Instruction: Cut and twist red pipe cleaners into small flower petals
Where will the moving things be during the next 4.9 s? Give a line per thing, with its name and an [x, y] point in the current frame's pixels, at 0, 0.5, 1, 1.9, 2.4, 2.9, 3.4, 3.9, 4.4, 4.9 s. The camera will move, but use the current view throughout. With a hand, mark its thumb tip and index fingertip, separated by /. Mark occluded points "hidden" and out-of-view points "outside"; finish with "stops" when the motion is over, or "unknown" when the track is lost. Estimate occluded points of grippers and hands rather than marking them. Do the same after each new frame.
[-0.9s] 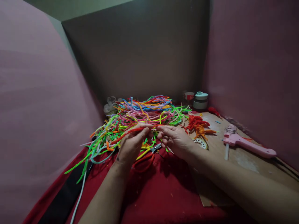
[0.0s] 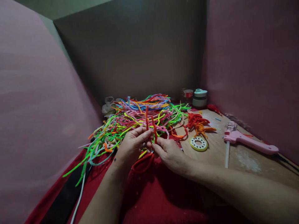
red pipe cleaner: [151, 129] [150, 129] [146, 128] [145, 128] [142, 128] [141, 128] [141, 130] [142, 130] [146, 130] [147, 130]
left hand: [152, 133]/[153, 134] [152, 132]/[155, 132] [151, 132]/[152, 127] [155, 135]/[159, 131] [156, 137]/[157, 134] [153, 134]/[154, 137] [151, 132]/[147, 136] [150, 131]/[146, 137] [152, 130]/[148, 139] [154, 132]/[148, 143]
right hand: [153, 145]/[156, 153] [151, 141]/[152, 148] [154, 138]/[153, 141] [155, 136]/[158, 140] [155, 139]/[160, 141] [155, 140]/[155, 138] [153, 146]/[157, 143] [154, 147]/[157, 144] [153, 142]/[156, 144] [153, 143]/[156, 146]

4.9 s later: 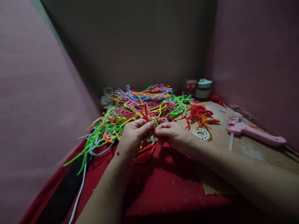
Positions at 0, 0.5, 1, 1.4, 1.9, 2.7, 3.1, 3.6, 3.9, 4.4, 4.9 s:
red pipe cleaner: [148, 120] [153, 120] [153, 124] [152, 126] [147, 126] [146, 123] [150, 119] [152, 120] [155, 128] [153, 130] [154, 130]
left hand: [155, 122]/[149, 133] [155, 127]/[154, 126] [154, 133]/[152, 139] [152, 137]/[149, 140] [155, 132]/[152, 136] [155, 130]/[151, 134] [156, 126]/[150, 135] [155, 126]/[151, 130] [155, 128]/[154, 133] [153, 130]/[151, 136] [153, 126]/[151, 134]
right hand: [154, 133]/[157, 137] [155, 130]/[158, 134] [156, 136]/[160, 139] [158, 138]/[160, 141] [160, 132]/[158, 137] [156, 132]/[155, 135] [158, 133]/[157, 137] [156, 129]/[156, 133] [157, 130]/[156, 134] [156, 131]/[153, 129] [156, 132]/[157, 140]

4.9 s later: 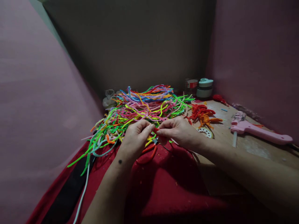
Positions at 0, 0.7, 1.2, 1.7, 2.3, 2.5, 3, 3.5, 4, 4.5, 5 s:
red pipe cleaner: [156, 130] [155, 133] [158, 132] [157, 136] [156, 137] [158, 144] [158, 124] [160, 121] [158, 122] [161, 123] [167, 127]
left hand: [155, 126]/[152, 134] [157, 125]/[156, 128] [156, 126]/[158, 129] [157, 124]/[153, 130] [156, 123]/[151, 130] [160, 127]/[155, 132] [160, 126]/[157, 130] [164, 130]/[160, 127] [164, 130]/[160, 136] [166, 132]/[162, 138] [168, 134]/[166, 137]
right hand: [158, 132]/[159, 139] [154, 133]/[159, 140] [155, 137]/[158, 142] [157, 128]/[156, 137] [154, 135]/[155, 139] [156, 136]/[159, 139] [158, 127]/[161, 132] [158, 125]/[159, 128] [160, 120]/[152, 124] [158, 124]/[156, 129] [164, 117]/[166, 124]

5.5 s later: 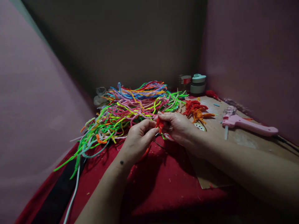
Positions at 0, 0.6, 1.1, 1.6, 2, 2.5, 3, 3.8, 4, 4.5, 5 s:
red pipe cleaner: [160, 123] [156, 119] [154, 117] [153, 118] [153, 118] [151, 122] [152, 119] [157, 120] [156, 121] [153, 121] [150, 123]
left hand: [159, 129]/[159, 131] [157, 125]/[155, 132] [155, 125]/[154, 129] [155, 125]/[154, 130] [155, 127]/[154, 130] [154, 134]/[153, 135] [153, 129]/[153, 129] [158, 130]/[156, 121] [153, 124]/[158, 120] [155, 136]/[163, 131] [155, 125]/[146, 114]
right hand: [158, 114]/[163, 121] [154, 115]/[155, 122] [152, 121]/[154, 121] [152, 124]/[153, 123] [153, 126]/[152, 124] [151, 131]/[150, 124] [155, 129]/[152, 122] [156, 114]/[161, 117] [156, 114]/[159, 119] [154, 120]/[155, 122] [152, 120]/[151, 123]

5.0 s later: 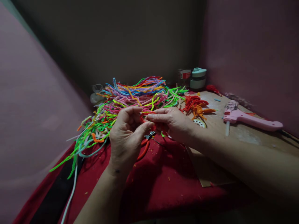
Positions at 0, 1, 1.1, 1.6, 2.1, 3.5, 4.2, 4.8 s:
red pipe cleaner: [147, 120] [149, 118] [149, 118] [149, 119] [150, 117] [152, 115] [147, 116] [144, 114]
left hand: [152, 122]/[142, 111] [149, 121]/[147, 120] [151, 122]/[148, 122] [154, 128]/[146, 129] [153, 124]/[146, 121] [153, 126]/[151, 127] [147, 122]/[148, 126] [147, 123]/[146, 123]
right hand: [148, 118]/[148, 121] [148, 114]/[152, 121] [147, 115]/[153, 124] [148, 117]/[149, 123] [151, 113]/[152, 118] [148, 117]/[152, 119] [150, 124]/[150, 127] [148, 118]/[151, 121]

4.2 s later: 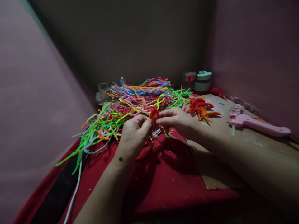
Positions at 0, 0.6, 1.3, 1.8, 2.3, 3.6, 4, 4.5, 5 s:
left hand: [154, 121]/[154, 125] [154, 123]/[152, 123] [156, 127]/[156, 121] [155, 125]/[157, 118] [160, 127]/[158, 119] [161, 130]/[159, 119] [163, 131]/[161, 124] [163, 129]/[162, 122] [158, 128]/[159, 123]
right hand: [156, 123]/[156, 126] [155, 117]/[158, 120] [155, 122]/[154, 124] [154, 119]/[156, 121] [155, 122]/[159, 122] [156, 122]/[161, 121] [156, 123]/[163, 120] [157, 122]/[165, 119] [157, 118]/[157, 123]

